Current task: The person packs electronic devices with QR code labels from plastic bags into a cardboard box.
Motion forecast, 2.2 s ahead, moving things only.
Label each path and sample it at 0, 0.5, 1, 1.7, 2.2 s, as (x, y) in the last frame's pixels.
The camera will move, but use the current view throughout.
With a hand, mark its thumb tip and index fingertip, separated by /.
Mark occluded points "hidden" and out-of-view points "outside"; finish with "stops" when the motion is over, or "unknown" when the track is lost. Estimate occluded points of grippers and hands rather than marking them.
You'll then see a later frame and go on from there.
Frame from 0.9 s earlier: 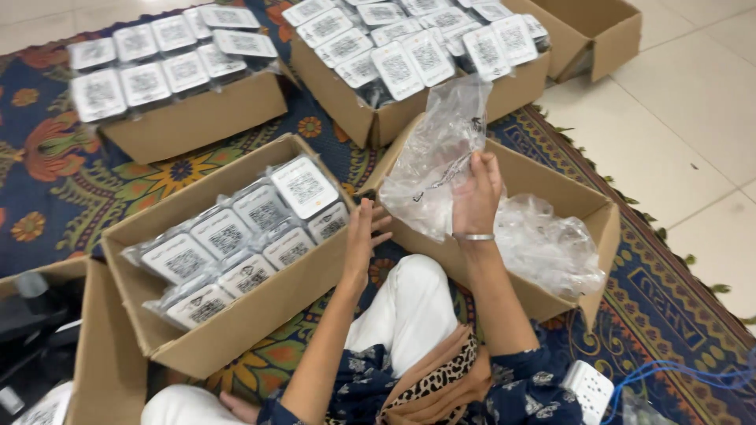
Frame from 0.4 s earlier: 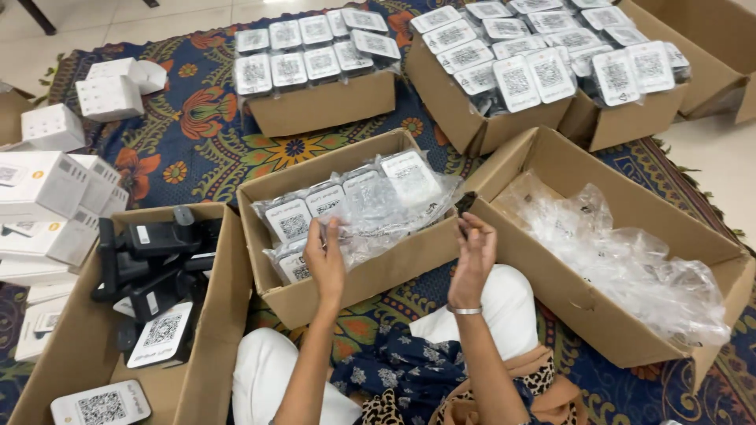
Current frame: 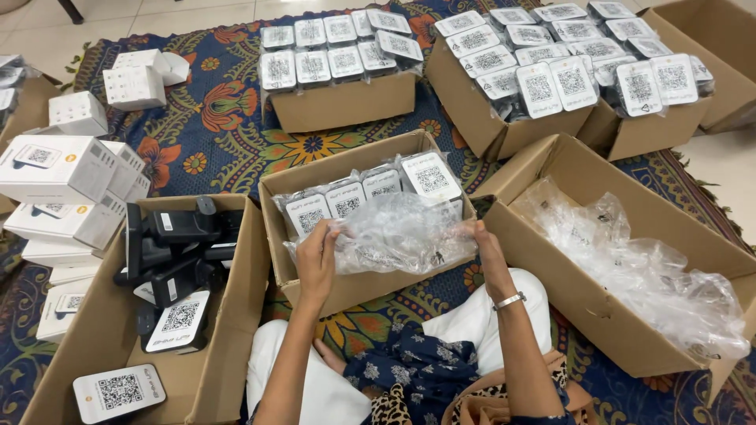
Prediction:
clear plastic bag: (399, 234) (404, 243) (402, 254) (345, 224) (160, 258)
left hand: (334, 227)/(336, 227) (329, 224)/(329, 221) (323, 210)/(325, 227) (355, 257)/(350, 230) (88, 281)/(76, 249)
right hand: (484, 222)/(455, 232) (468, 257)/(440, 227) (494, 251)/(448, 237) (389, 230)/(355, 193) (259, 259)/(250, 265)

